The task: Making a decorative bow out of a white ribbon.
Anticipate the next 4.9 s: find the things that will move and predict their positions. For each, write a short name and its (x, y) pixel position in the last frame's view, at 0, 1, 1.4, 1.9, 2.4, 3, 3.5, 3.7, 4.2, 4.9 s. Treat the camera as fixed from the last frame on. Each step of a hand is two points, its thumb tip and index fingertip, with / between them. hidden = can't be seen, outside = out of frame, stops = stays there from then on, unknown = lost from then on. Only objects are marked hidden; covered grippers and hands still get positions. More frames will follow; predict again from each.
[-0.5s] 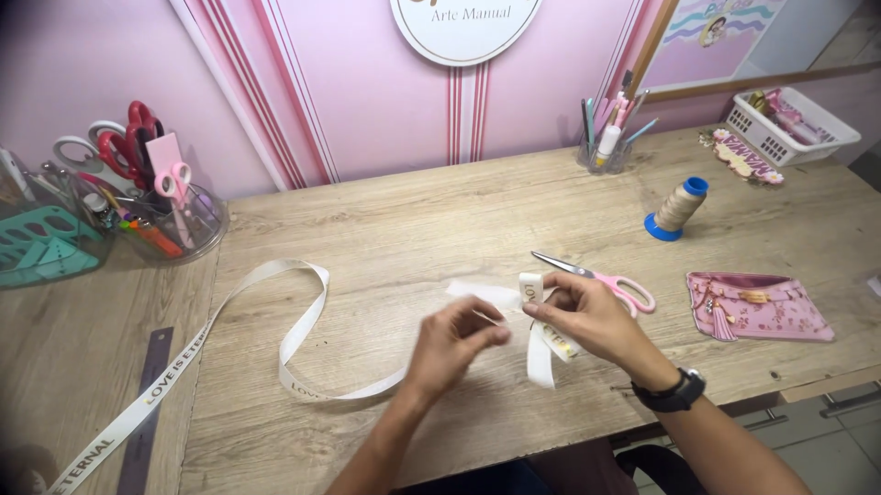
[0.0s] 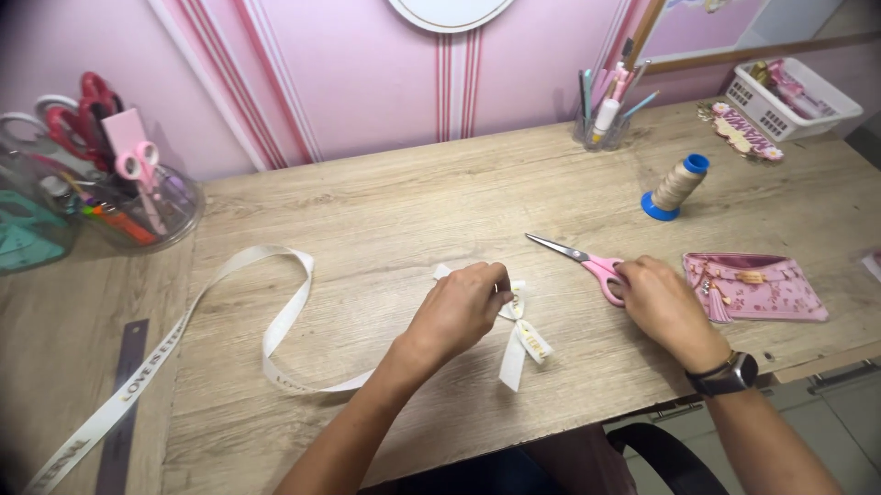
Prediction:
white ribbon bow: (518, 319) (512, 319) (507, 324) (504, 325) (513, 323) (513, 323) (520, 282) (512, 292) (491, 262) (476, 251)
large pink-handled scissors: (589, 261) (590, 317) (578, 316) (571, 316) (600, 274) (598, 280) (613, 287) stops
left hand: (505, 298)/(501, 295) (509, 298)/(501, 297) (516, 298)/(508, 297) (514, 297)/(506, 298) (488, 306)/(482, 306) (521, 382)/(523, 337) (480, 319)/(492, 305) (513, 313)/(506, 284) (469, 252)/(468, 231) (458, 263)/(434, 228)
right hand: (621, 289)/(615, 275) (607, 335)/(631, 318) (595, 329)/(616, 318) (590, 329)/(614, 317) (622, 300)/(638, 296) (601, 283)/(591, 282) (536, 291)/(510, 278) (536, 287)/(505, 283) (515, 248)/(496, 218) (482, 249)/(483, 234)

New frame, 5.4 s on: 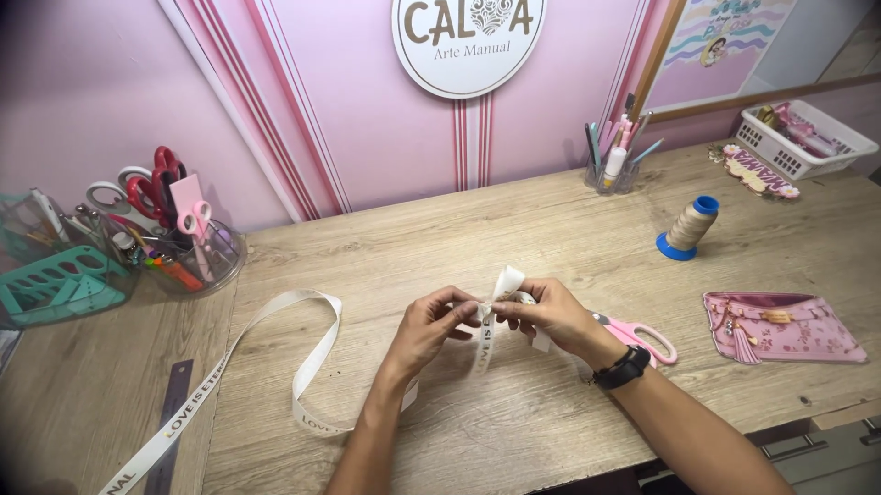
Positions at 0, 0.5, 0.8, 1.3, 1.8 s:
white ribbon bow: (490, 305) (464, 278) (453, 280) (462, 252) (462, 252)
long white printed ribbon: (297, 296) (297, 296) (297, 296) (284, 298) (269, 333)
left hand: (478, 304)/(478, 308) (419, 277)/(399, 266) (407, 283)/(393, 257) (335, 422)/(331, 410) (447, 267)/(433, 236)
right hand: (496, 309)/(496, 303) (498, 283)/(508, 236) (480, 293)/(463, 284) (456, 300)/(443, 280) (461, 246)/(462, 243)

